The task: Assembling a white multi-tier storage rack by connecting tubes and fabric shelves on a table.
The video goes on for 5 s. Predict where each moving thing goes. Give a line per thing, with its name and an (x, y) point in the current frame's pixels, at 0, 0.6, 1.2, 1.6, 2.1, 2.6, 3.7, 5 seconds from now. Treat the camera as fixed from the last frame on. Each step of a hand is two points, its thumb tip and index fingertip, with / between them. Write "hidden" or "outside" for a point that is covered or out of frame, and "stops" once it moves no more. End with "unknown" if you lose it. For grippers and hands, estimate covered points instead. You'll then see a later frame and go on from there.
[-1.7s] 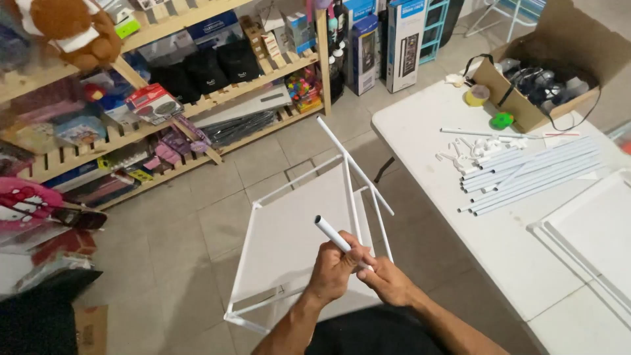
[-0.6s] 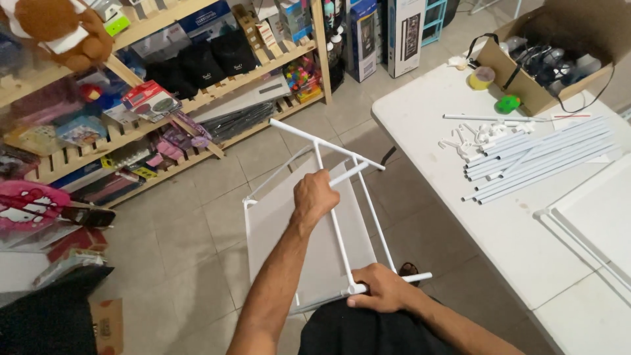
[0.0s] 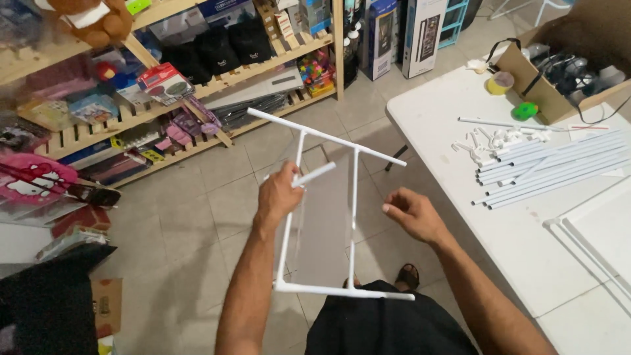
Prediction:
white fabric rack tier with tube legs: (315, 222) (268, 193) (335, 250) (373, 233) (371, 211) (375, 204) (292, 221) (334, 184)
white fabric shelf panel: (340, 222) (297, 213) (354, 269) (390, 244) (398, 233) (404, 219) (347, 185) (365, 169)
short white tube: (314, 175) (302, 177) (378, 237) (494, 202) (526, 183) hidden hidden hidden
short white tube: (274, 119) (303, 103) (395, 162) (358, 155) (350, 165) (382, 154) (355, 226) (502, 193)
short white tube: (383, 156) (357, 170) (437, 253) (452, 242) (456, 243) (476, 227) hidden (389, 149)
short white tube: hidden hidden hidden hidden (423, 196) (434, 178) hidden (344, 94)
short white tube: (386, 295) (289, 292) hidden hidden hidden hidden hidden (430, 205)
left hand: (296, 189)/(295, 173) (278, 184)/(291, 163) (343, 222)/(357, 213) (346, 220)/(353, 208) (352, 229)/(356, 211) (374, 212)/(373, 200) (339, 245)/(342, 237) (327, 199)/(329, 205)
right hand: (382, 212)/(386, 207) (360, 212)/(365, 191) (374, 219)/(373, 235) (489, 202)/(493, 203) (525, 180)/(527, 180) (499, 167)/(501, 166) (339, 249)/(343, 255) (502, 186)/(506, 185)

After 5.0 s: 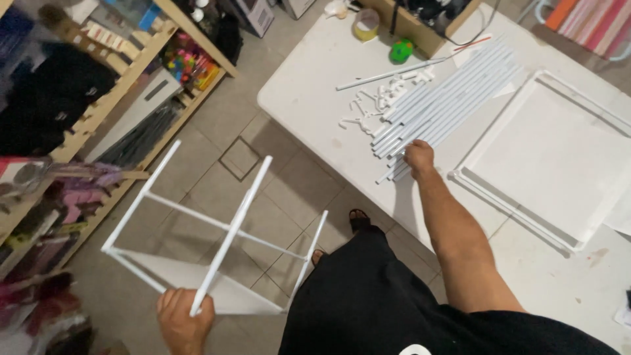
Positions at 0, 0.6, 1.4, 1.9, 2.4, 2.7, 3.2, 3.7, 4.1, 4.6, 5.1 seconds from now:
white fabric rack tier with tube legs: (197, 276) (165, 289) (167, 319) (178, 284) (186, 236) (180, 244) (133, 257) (163, 241) (178, 228) (182, 186) (176, 276)
white fabric shelf panel: (232, 232) (213, 245) (206, 275) (221, 247) (240, 206) (236, 219) (197, 239) (218, 217) (234, 213) (244, 184) (208, 221)
short white tube: (252, 192) (261, 248) (310, 244) (409, 139) hidden hidden hidden hidden hidden hidden hidden
short white tube: (163, 165) (176, 160) (160, 204) (171, 170) (221, 115) (225, 124) (193, 207) (246, 260) (258, 249) (270, 224) (382, 153)
short white tube: hidden (231, 225) (249, 229) (257, 198) (274, 160) (264, 165) (171, 147) (220, 141) (238, 142) (267, 103) (162, 133)
short white tube: (317, 235) hidden hidden hidden hidden hidden (240, 221) (251, 209) (267, 205) (279, 177) (261, 178)
left hand: (195, 298)/(197, 308) (193, 313)/(179, 308) (187, 319)/(186, 321) (215, 301)/(213, 306) (255, 287)/(247, 295) (261, 298)/(252, 306) (178, 282)/(156, 265) (226, 260)/(226, 261) (229, 255)/(236, 257) (241, 221)/(247, 223) (163, 235)/(172, 230)
right hand: (406, 147)/(412, 140) (261, 259)/(277, 242) (321, 251)/(330, 247) (405, 144)/(408, 141) (315, 110)/(313, 102) (234, 124)/(247, 114) (200, 208)/(212, 195) (245, 256)/(267, 263) (259, 255)/(275, 245) (271, 226)/(289, 233) (370, 156)/(376, 157)

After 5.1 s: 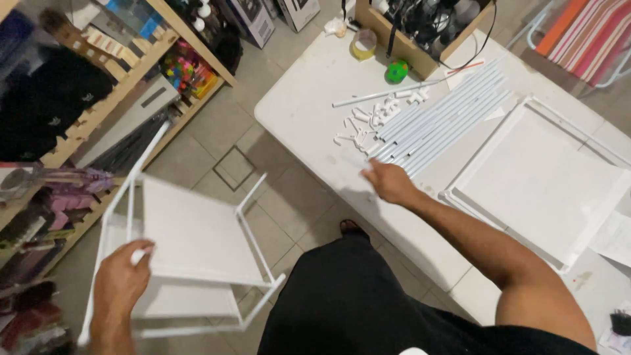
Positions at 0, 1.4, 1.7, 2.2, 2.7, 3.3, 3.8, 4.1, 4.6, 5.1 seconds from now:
white fabric rack tier with tube legs: (163, 291) (143, 259) (50, 259) (113, 237) (150, 227) (117, 274) (139, 245) (139, 241) (90, 249) (137, 274)
white fabric shelf panel: (197, 235) (200, 231) (119, 202) (187, 216) (221, 221) (189, 264) (214, 241) (212, 241) (153, 209) (203, 286)
short white tube: (153, 146) (212, 207) (199, 248) (218, 233) (238, 242) (386, 151) hidden hidden hidden hidden
short white tube: (252, 191) (212, 155) (106, 103) (203, 144) (244, 145) (168, 176) (219, 139) (243, 135) (206, 254) (236, 249)
left hand: (151, 249)/(160, 244) (206, 336)/(200, 313) (173, 255)/(168, 255) (186, 232)/(190, 238) (201, 239)/(210, 245) (138, 282)/(145, 275) (158, 302)/(177, 277) (181, 311)/(185, 301) (193, 277)/(170, 256) (204, 245)/(208, 246)
right hand: (361, 172)/(366, 173) (216, 214)/(234, 207) (199, 258)/(213, 247) (216, 241)/(239, 230) (243, 244)/(261, 245) (388, 136)/(393, 141) (315, 139)/(317, 138) (245, 139)/(265, 141) (206, 258)/(220, 245) (241, 255)/(260, 253)

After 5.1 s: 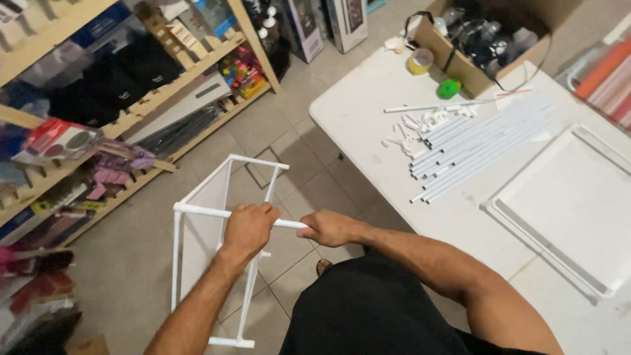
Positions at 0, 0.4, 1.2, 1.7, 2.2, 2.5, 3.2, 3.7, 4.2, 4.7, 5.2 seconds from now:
white fabric rack tier with tube legs: (202, 232) (181, 256) (207, 205) (226, 208) (199, 223) (135, 255) (126, 265) (107, 270) (94, 249) (159, 294) (116, 184)
white fabric shelf panel: (256, 256) (238, 239) (274, 216) (290, 224) (263, 239) (215, 242) (202, 233) (181, 245) (178, 240) (212, 242) (218, 181)
short white tube: (294, 225) (448, 178) hidden hidden hidden hidden hidden hidden hidden hidden hidden
left hand: (264, 217)/(266, 220) (173, 248)/(182, 239) (225, 251)/(238, 231) (249, 289)/(258, 281) (235, 284)/(228, 260) (228, 267)/(215, 253) (223, 293)/(216, 286) (182, 289)/(162, 283) (147, 298)/(156, 256) (157, 141)/(161, 152) (226, 247)/(214, 230)
right hand: (299, 231)/(314, 233) (437, 187)/(443, 187) (373, 171)/(372, 174) (318, 143)/(313, 143) (278, 226)/(258, 207) (235, 281)/(230, 263) (223, 305)/(215, 277) (176, 305)/(179, 272) outside/(196, 345) outside (222, 267)/(209, 212)

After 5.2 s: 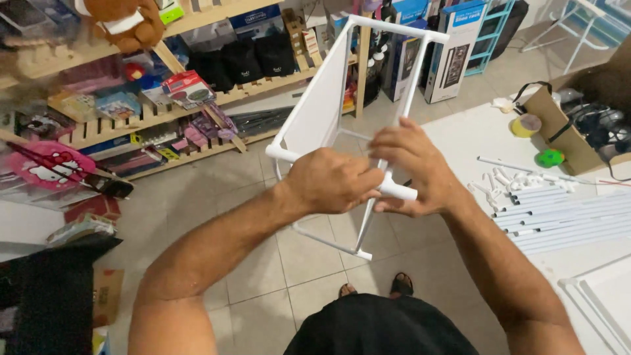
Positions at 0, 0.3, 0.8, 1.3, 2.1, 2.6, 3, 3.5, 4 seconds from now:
white fabric rack tier with tube legs: (315, 108) (299, 141) (297, 198) (283, 194) (305, 145) (305, 185) (328, 171) (331, 161) (292, 208)
white fabric shelf panel: (396, 133) (377, 156) (386, 175) (358, 190) (385, 172) (372, 172) (384, 184) (385, 210) (368, 220)
left hand: (378, 191)/(366, 176) (374, 218)/(345, 199) (363, 156)/(345, 139) (365, 116)/(356, 115) (377, 211)/(341, 186) (357, 102)/(363, 68) (386, 95)/(373, 100) (385, 121)/(356, 120) (366, 136)/(319, 135)
right hand: (367, 207)/(376, 156) (356, 224)/(375, 205) (333, 292)/(351, 276) (350, 279)/(342, 272) (359, 213)/(369, 201) (339, 319)/(355, 311) (350, 334)/(351, 319) (372, 167)/(396, 101) (351, 151)/(354, 117)

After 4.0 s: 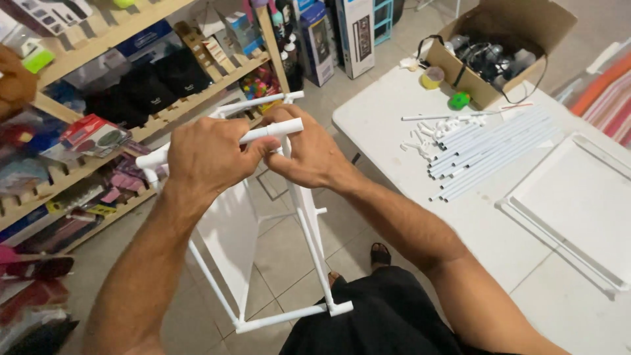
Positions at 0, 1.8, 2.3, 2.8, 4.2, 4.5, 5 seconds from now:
white fabric rack tier with tube legs: (227, 232) hidden (317, 161) (264, 138) (240, 138) (237, 156) (275, 139)
white fabric shelf panel: (308, 217) (586, 201) (569, 194) stops
short white tube: hidden hidden (434, 198) (318, 210) (449, 148) (470, 160) (491, 115)
right hand: (269, 156)/(262, 121) (617, 271)/(605, 265) (416, 214)/(415, 192) (326, 215)/(340, 208) (432, 155)/(429, 164) (464, 161)/(469, 164) (436, 122)/(434, 124)

